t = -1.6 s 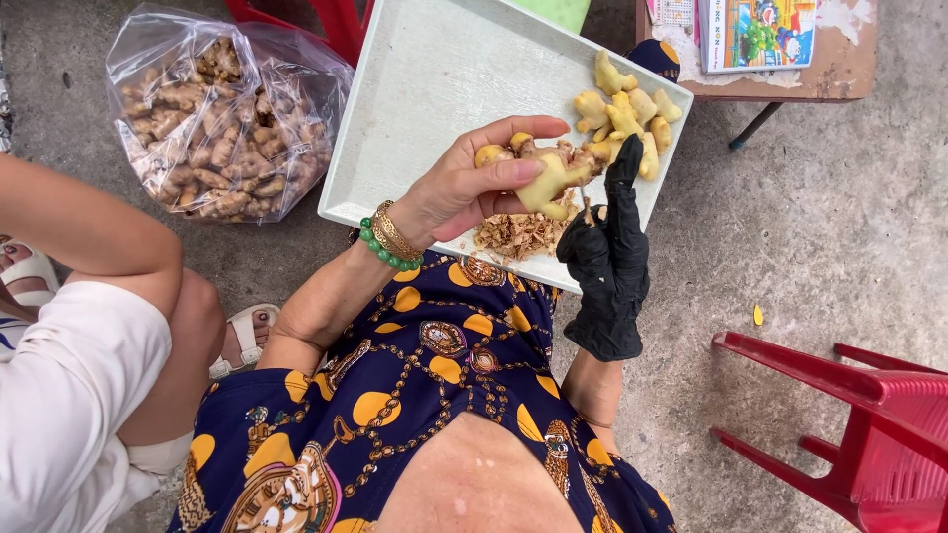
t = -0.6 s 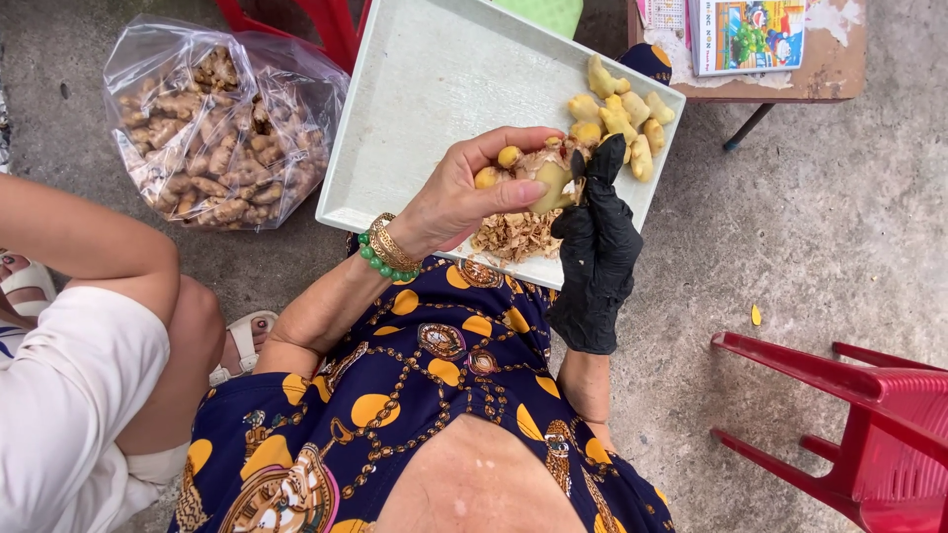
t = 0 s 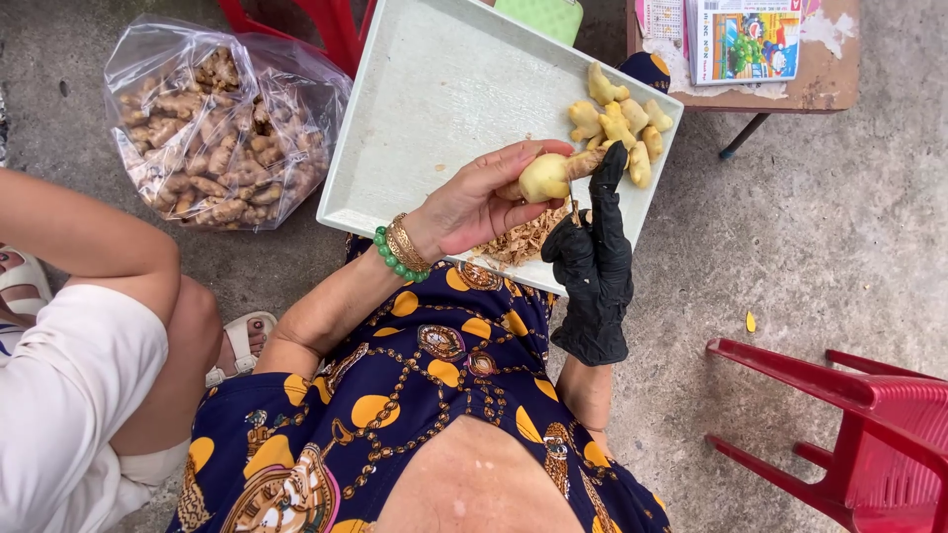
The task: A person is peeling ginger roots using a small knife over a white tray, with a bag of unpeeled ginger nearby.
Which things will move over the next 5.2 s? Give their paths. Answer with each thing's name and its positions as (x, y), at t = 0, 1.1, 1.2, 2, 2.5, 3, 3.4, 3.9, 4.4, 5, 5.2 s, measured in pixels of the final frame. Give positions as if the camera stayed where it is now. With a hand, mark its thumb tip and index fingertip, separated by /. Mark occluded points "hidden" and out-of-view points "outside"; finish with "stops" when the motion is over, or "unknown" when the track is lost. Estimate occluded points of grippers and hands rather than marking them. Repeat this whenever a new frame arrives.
partly peeled ginger root: (550, 175) (553, 155) (551, 153) (550, 166) (552, 172) (548, 171) (545, 170) (543, 172) (547, 180) (551, 161) (551, 159)
small yellow-handled knife: (575, 216) (579, 209) (575, 209) (560, 206) (570, 204) (594, 216) (557, 210) (554, 206) (593, 213) (568, 217) (559, 218)
left hand: (528, 154)/(565, 145) (533, 171)/(559, 121) (523, 153)/(560, 118) (532, 155)/(562, 126) (532, 171)/(561, 135) (525, 148)/(569, 134) (523, 166)/(555, 142) (519, 161)/(552, 143) (534, 163)/(572, 147) (543, 182)/(563, 133) (545, 187)/(559, 132)
right hand: (589, 209)/(614, 168) (569, 225)/(594, 182) (571, 219)/(594, 175) (521, 212)/(562, 180) (560, 208)/(575, 184) (579, 219)/(572, 195) (553, 211)/(556, 180) (551, 194)/(554, 169) (593, 218)/(608, 188) (548, 241)/(577, 190) (538, 245)/(569, 192)

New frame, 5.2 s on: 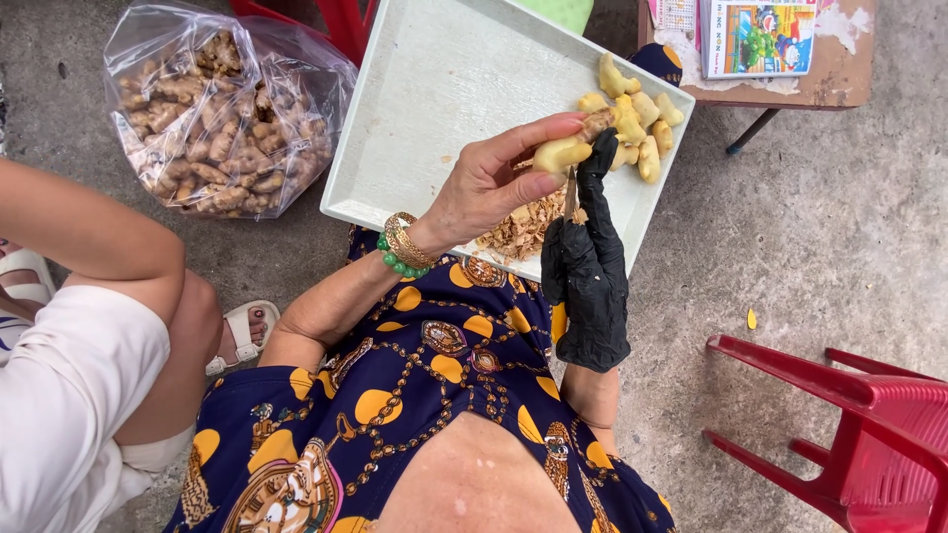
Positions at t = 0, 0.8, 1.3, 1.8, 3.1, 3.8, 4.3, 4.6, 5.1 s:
partly peeled ginger root: (566, 151) (563, 157) (559, 156) (556, 155) (557, 166) (568, 170) (551, 208) stops
small yellow-handled knife: (570, 212) (569, 208) (570, 205) (574, 204) (580, 202) (580, 218) (577, 249) stops
left hand: (559, 180)/(575, 123) (559, 181)/(575, 133) (553, 171)/(572, 130) (545, 149)/(571, 125) (553, 161)/(582, 134) (561, 193)/(572, 158) (537, 252)/(558, 199) (534, 251)/(562, 196) (537, 249)/(563, 190)
right hand: (548, 239)/(581, 185) (550, 215)/(583, 168) (558, 212)/(581, 169) (564, 197)/(581, 161) (565, 190)/(593, 146) (578, 228)/(593, 198) (599, 242)/(613, 213) (606, 246)/(617, 217) (613, 252)/(623, 221)

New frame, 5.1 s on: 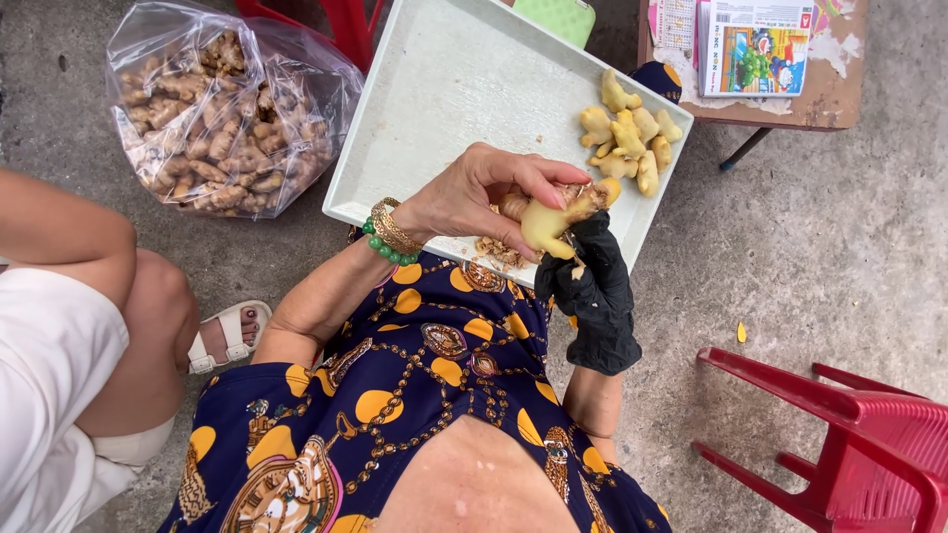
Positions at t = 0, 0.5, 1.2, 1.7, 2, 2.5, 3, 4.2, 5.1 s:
partly peeled ginger root: (551, 216) (557, 200) (557, 200) (554, 213) (555, 207) (558, 210) (558, 183) stops
small yellow-handled knife: (575, 262) (583, 247) (580, 250) (574, 257) (578, 243) (580, 248) (611, 211) (582, 225) (586, 217)
left hand: (533, 259)/(560, 203) (554, 248)/(583, 173) (552, 244)/(577, 176) (547, 259)/(578, 197) (552, 250)/(580, 185) (554, 255)/(580, 187) (554, 209)/(573, 154) (548, 189)/(576, 154) (550, 187)/(576, 153)
right hand: (606, 265)/(617, 235) (606, 277)/(616, 247) (578, 244)/(588, 206) (570, 243)/(581, 203) (576, 245)/(588, 211) (576, 243)/(588, 208) (590, 192)/(643, 159) (618, 241)/(646, 218) (635, 257)/(657, 232)

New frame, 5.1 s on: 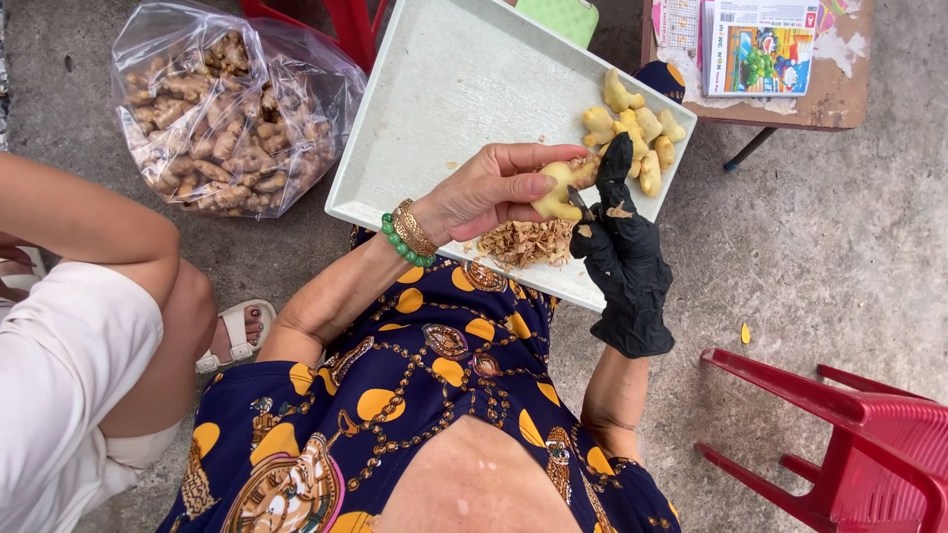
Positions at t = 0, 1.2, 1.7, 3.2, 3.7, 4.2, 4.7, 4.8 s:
partly peeled ginger root: (560, 185) (553, 173) (549, 168) (538, 165) (534, 162) (544, 183) stops
small yellow-handled knife: (585, 215) (587, 197) (586, 193) (606, 198) (605, 191) (575, 208) (571, 183) (567, 177)
left hand: (548, 184)/(574, 151) (549, 187)/(568, 137) (550, 187)/(566, 132) (537, 166)/(558, 127) (528, 132)/(571, 143) (540, 164)/(577, 138) (546, 169)/(576, 139) (541, 166)/(569, 135)
right hand: (635, 255)/(657, 230) (643, 250)/(656, 224) (640, 249)/(648, 224) (590, 202)/(604, 157) (607, 202)/(609, 169) (561, 208)/(592, 164) (562, 185)/(595, 139) (575, 184)/(607, 142)

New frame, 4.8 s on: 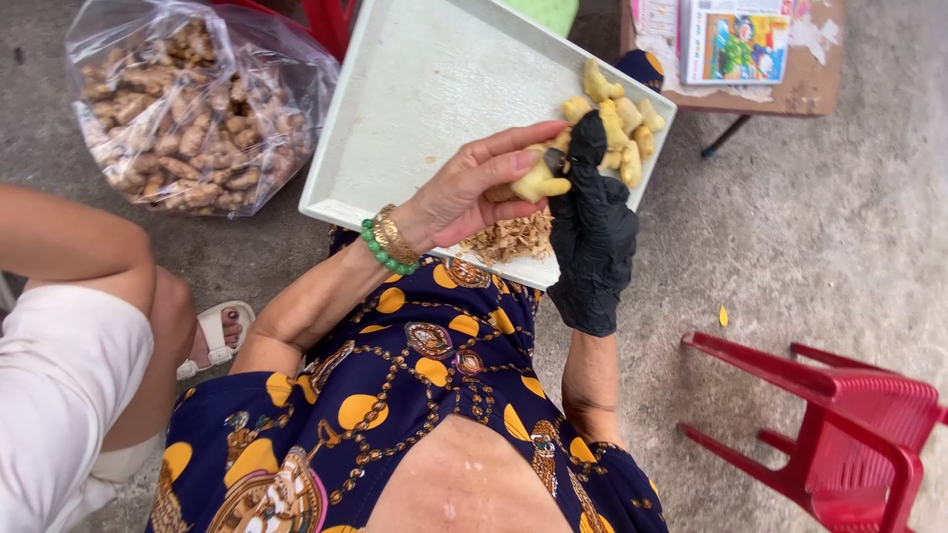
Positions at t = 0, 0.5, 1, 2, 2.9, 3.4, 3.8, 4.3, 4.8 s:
partly peeled ginger root: (536, 172) (548, 175) (528, 173) (526, 160) (529, 152) (527, 149) (529, 141) (529, 141) (523, 124)
small yellow-handled knife: (557, 169) (588, 166) (573, 197) (555, 193) (552, 185) (547, 182) (555, 180) (552, 178) (579, 195)
left hand: (530, 158)/(557, 125) (540, 170)/(561, 128) (527, 175)/(549, 130) (512, 119)/(566, 140) (511, 135)/(553, 113) (521, 136)/(558, 101) (502, 132)/(540, 109) (525, 150)/(544, 107) (509, 119)/(530, 82)
right hand: (565, 176)/(597, 132) (549, 173)/(588, 136) (552, 215)/(573, 132) (547, 200)/(577, 156) (515, 200)/(549, 160) (522, 194)/(548, 155) (537, 196)/(556, 155) (536, 176)/(564, 135) (567, 197)/(563, 168)

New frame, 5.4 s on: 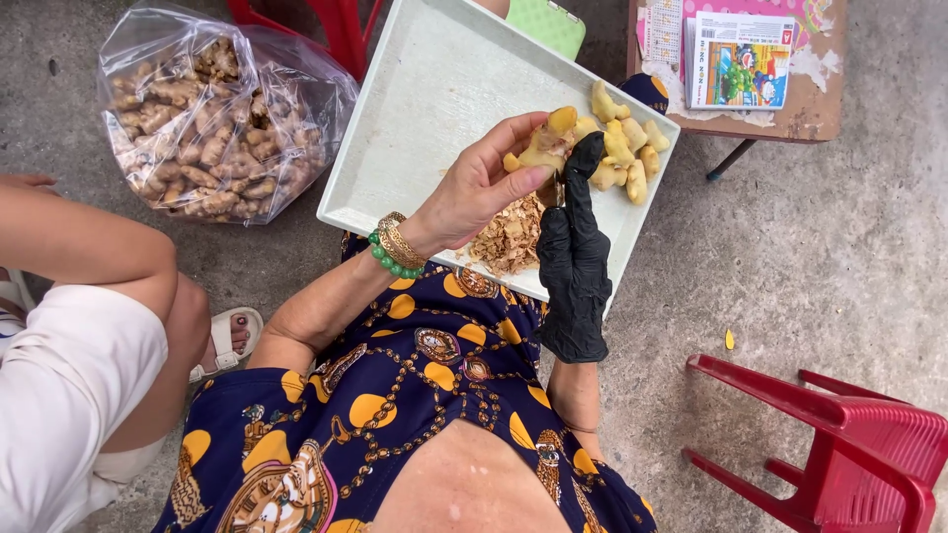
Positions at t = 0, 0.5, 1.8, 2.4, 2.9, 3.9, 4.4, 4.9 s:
partly peeled ginger root: (544, 151) (537, 155) (542, 156) (539, 154) (542, 159) (549, 190) (551, 195) (544, 186)
small yellow-handled knife: (560, 200) (560, 187) (564, 199) (566, 180) (583, 206) (566, 202) (578, 200) (564, 189)
left hand: (542, 170)/(552, 116) (543, 180)/(550, 127) (546, 158)/(553, 119) (543, 157)/(542, 119) (543, 158)/(544, 117) (554, 184)/(568, 140) (555, 186)/(569, 146) (546, 182)/(559, 143)
right hand: (548, 198)/(572, 159) (548, 181)/(576, 135) (550, 194)/(584, 166) (556, 179)/(585, 154) (586, 197)/(600, 157) (551, 228)/(593, 202) (564, 192)/(595, 171) (537, 200)/(579, 180)

